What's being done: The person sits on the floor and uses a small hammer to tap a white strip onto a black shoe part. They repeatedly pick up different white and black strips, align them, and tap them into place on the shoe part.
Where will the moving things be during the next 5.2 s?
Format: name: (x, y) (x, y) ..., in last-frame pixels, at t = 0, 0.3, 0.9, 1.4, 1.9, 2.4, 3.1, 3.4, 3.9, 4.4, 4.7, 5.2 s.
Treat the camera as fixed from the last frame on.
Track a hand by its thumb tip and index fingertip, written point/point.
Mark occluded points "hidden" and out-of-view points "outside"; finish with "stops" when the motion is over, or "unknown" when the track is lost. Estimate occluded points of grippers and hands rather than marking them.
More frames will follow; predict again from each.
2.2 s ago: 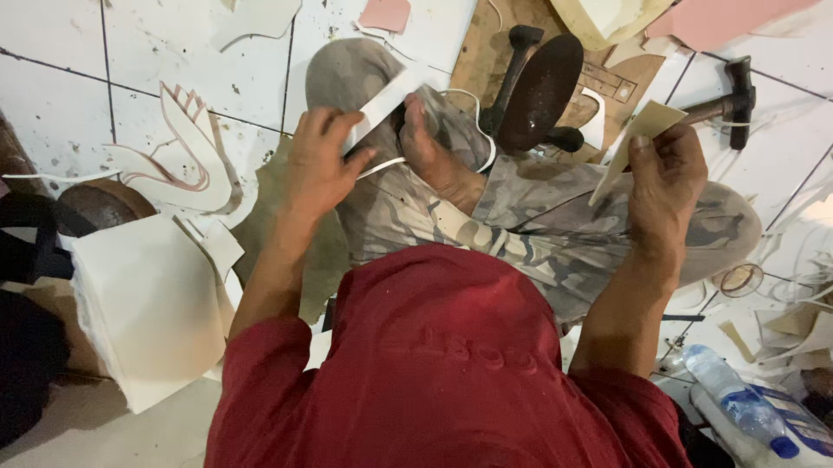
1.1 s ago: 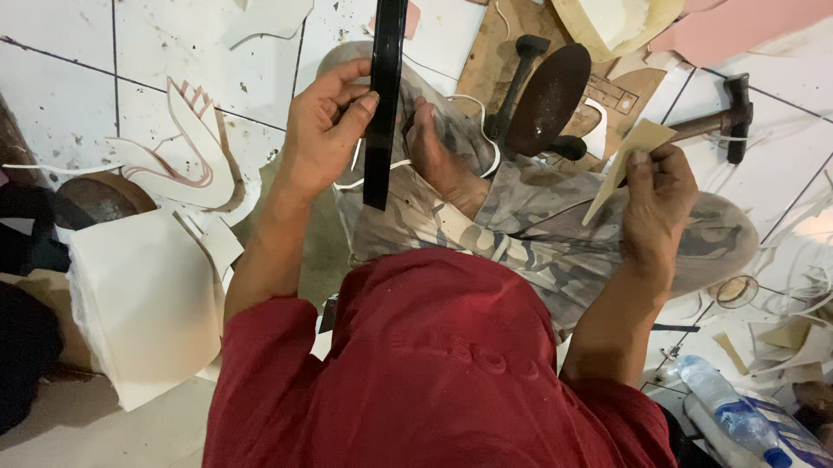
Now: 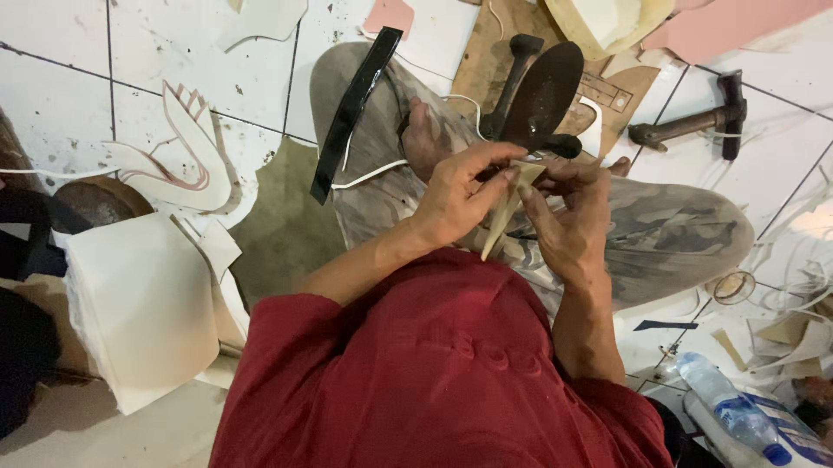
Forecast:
beige scrap glue applicator: (513, 195) (517, 177) (512, 186) (508, 189) (501, 204) (512, 188) (509, 186) (508, 193) (506, 186) (508, 184) (510, 185) (525, 182)
left hand: (512, 171)/(525, 149) (512, 179)/(521, 147) (504, 184)/(513, 173) (505, 180)/(504, 182) (506, 186)/(497, 192) (507, 196)/(506, 190) (510, 199)/(506, 172) (507, 197)/(510, 186) (503, 186)/(505, 184) (505, 186)/(500, 181) (508, 179)/(490, 205) (509, 172)/(497, 211)
right hand: (528, 188)/(558, 171) (527, 183)/(535, 166) (519, 185)/(525, 177) (510, 188)/(519, 180) (519, 184)/(516, 193) (527, 182)/(523, 197) (534, 180)/(524, 182) (530, 183)/(519, 202) (523, 186)/(518, 184) (525, 187)/(528, 168) (513, 190)/(507, 181) (541, 176)/(539, 172)

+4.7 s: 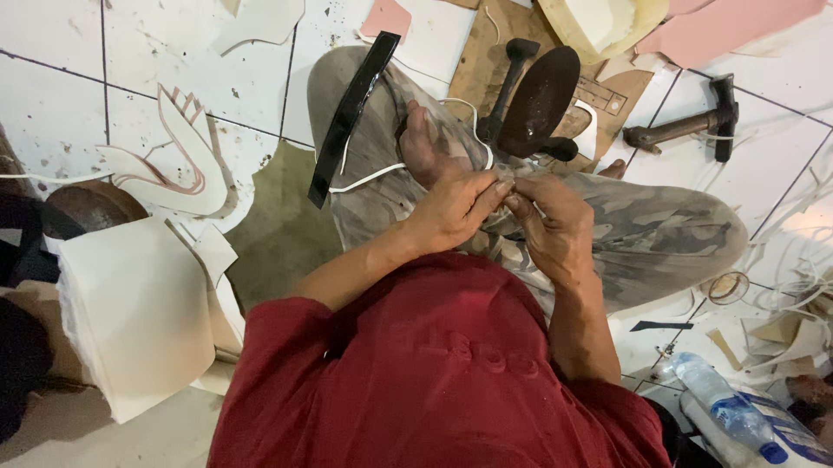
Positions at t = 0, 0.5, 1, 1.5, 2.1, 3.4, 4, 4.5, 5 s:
long strip, glossy black with white back: (346, 114) (346, 114) (346, 114) (358, 88) (352, 77) (487, 80) (512, 78) (573, 44) (598, 65)
beige scrap glue applicator: (508, 186) (522, 183) (589, 54) (604, 71) (623, 91) (635, 73) (653, 81) (673, 90) (605, 113)
left hand: (505, 180)/(487, 206) (507, 173)/(494, 212) (416, 143)/(415, 151) (372, 116)/(345, 96) (355, 115)/(344, 86) (501, 111)/(509, 99) (513, 127)/(519, 105) (570, 92)/(591, 57) (574, 125)/(618, 76)
right hand: (510, 191)/(504, 182) (538, 178)/(536, 174) (588, 60)/(596, 64) (580, 118)/(588, 124) (631, 79)/(630, 83) (639, 70)/(648, 70) (601, 89)/(599, 80) (686, 84)/(695, 84) (611, 115)/(624, 106)

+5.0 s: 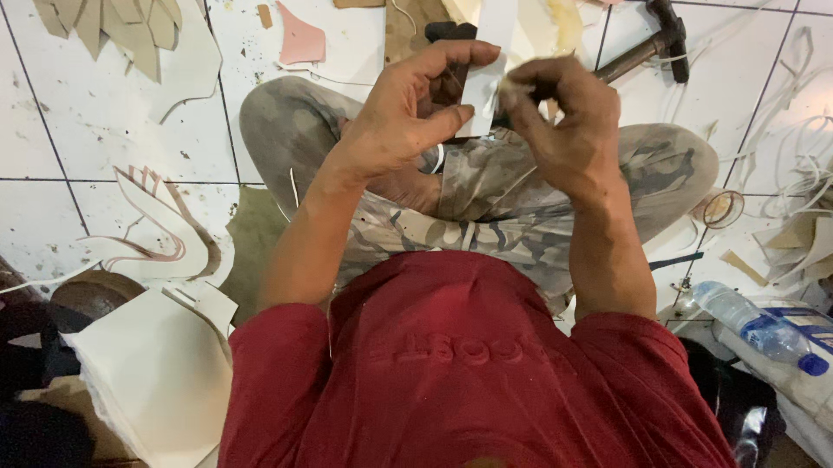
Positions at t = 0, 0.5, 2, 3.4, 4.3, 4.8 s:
long strip, glossy black with white back: (493, 39) (486, 38) (458, 80) (472, 111) (470, 112) (464, 124)
beige scrap glue applicator: (502, 91) (481, 137) hidden (505, 80) (508, 85) (491, 114)
left hand: (471, 113)/(495, 55) (459, 116)/(485, 51) (445, 113)/(457, 78) (459, 144)/(486, 64) (465, 112)/(478, 76) (462, 140)/(493, 45)
right hand: (509, 91)/(518, 79) (490, 142)/(494, 132) (529, 37)/(529, 32) (511, 80)/(517, 73) (509, 85)/(519, 79) (488, 113)/(494, 104)

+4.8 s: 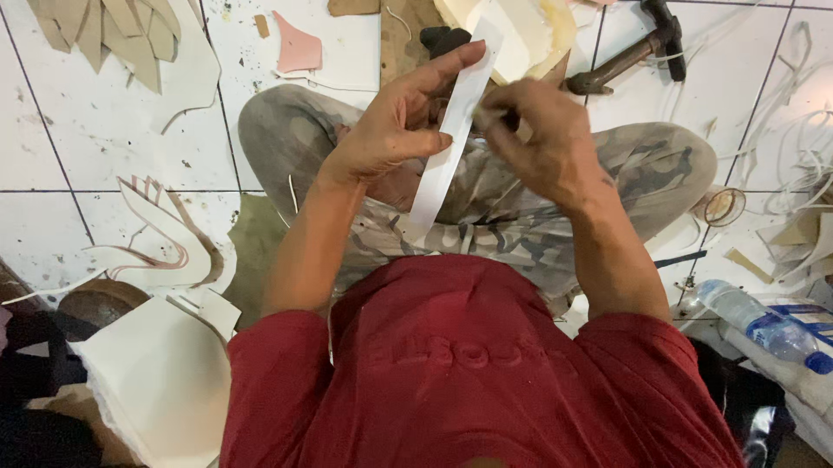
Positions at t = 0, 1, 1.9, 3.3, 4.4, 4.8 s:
long strip, glossy black with white back: (454, 127) (453, 147) (250, 33) (451, 31) (465, 39) (476, 70)
beige scrap glue applicator: (483, 117) (538, 68) hidden (483, 116) (468, 137) (489, 84)
left hand: (453, 143)/(482, 48) (445, 168)/(488, 72) (234, 28)/(208, 11) (444, 107)/(461, 41) (436, 130)/(471, 49) (454, 154)/(480, 62)
right hand: (480, 116)/(485, 107) (540, 71)/(549, 62) (532, 52)/(537, 44) (489, 121)/(494, 108) (472, 142)/(472, 131) (498, 85)/(502, 79)

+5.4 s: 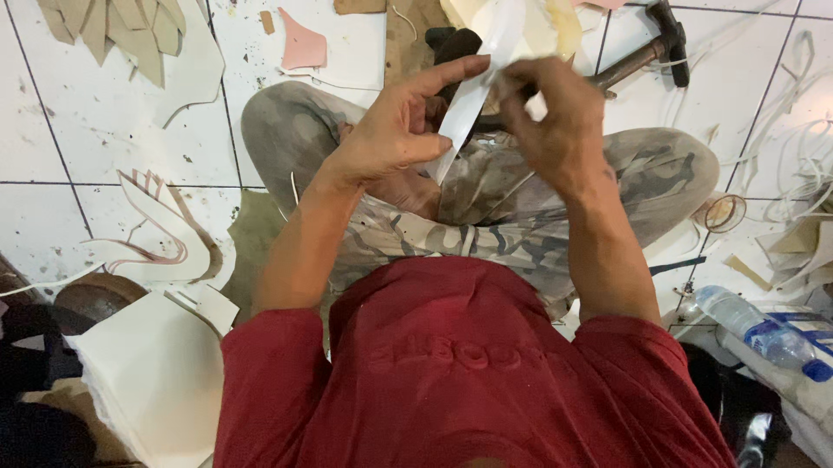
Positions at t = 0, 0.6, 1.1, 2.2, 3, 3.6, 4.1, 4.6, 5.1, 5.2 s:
long strip, glossy black with white back: (475, 86) (450, 79) (452, 84) (461, 101) (462, 116) (454, 115) (456, 115) (459, 126) stops
beige scrap glue applicator: (500, 82) (522, 65) (540, 52) (487, 95) (493, 81) (499, 72) (497, 80) (500, 75) (505, 84) (512, 77)
left hand: (452, 145)/(489, 61) (439, 122)/(459, 67) (441, 119)/(467, 38) (456, 122)/(479, 73) (447, 156)/(485, 60) (449, 138)/(480, 55) (458, 119)/(479, 66) (456, 136)/(488, 54) (453, 147)/(490, 56) (451, 149)/(486, 62)
right hand: (507, 88)/(507, 78) (537, 57)/(532, 52) (542, 48)/(547, 41) (492, 98)/(494, 90) (498, 85)/(499, 78) (505, 77)/(507, 70) (503, 85)/(507, 79) (515, 86)/(507, 74) (509, 86)/(511, 79) (517, 77)/(517, 71)

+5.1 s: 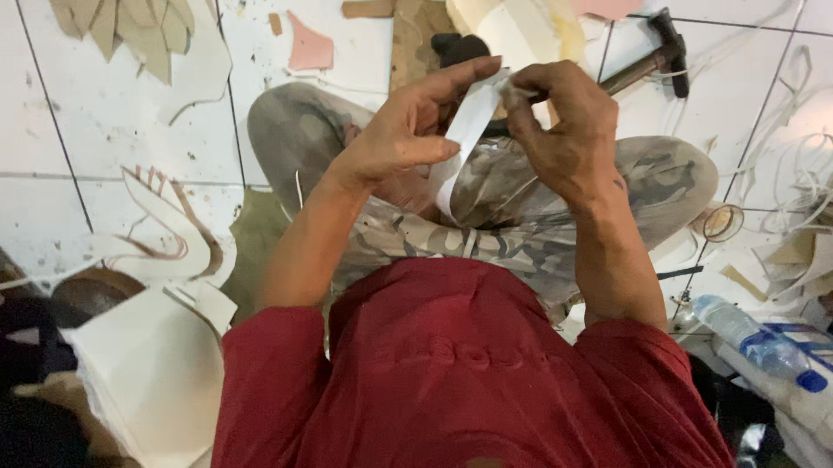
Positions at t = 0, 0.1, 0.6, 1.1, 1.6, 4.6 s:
long strip, glossy black with white back: (463, 133) (466, 133) (243, 117) (134, 116) (197, 163) (210, 146)
beige scrap glue applicator: (512, 90) (518, 83) (586, 82) (586, 85) (583, 81) (581, 66)
left hand: (459, 150)/(498, 62) (457, 152)/(494, 68) (222, 116)/(179, 75) (49, 151)/(31, 166) (157, 206)/(125, 213) unknown
right hand: (515, 91)/(517, 84) (523, 83)/(523, 77) (588, 75)/(595, 76) (593, 79)/(596, 78) (586, 76)/(591, 80) (584, 64)/(587, 63)

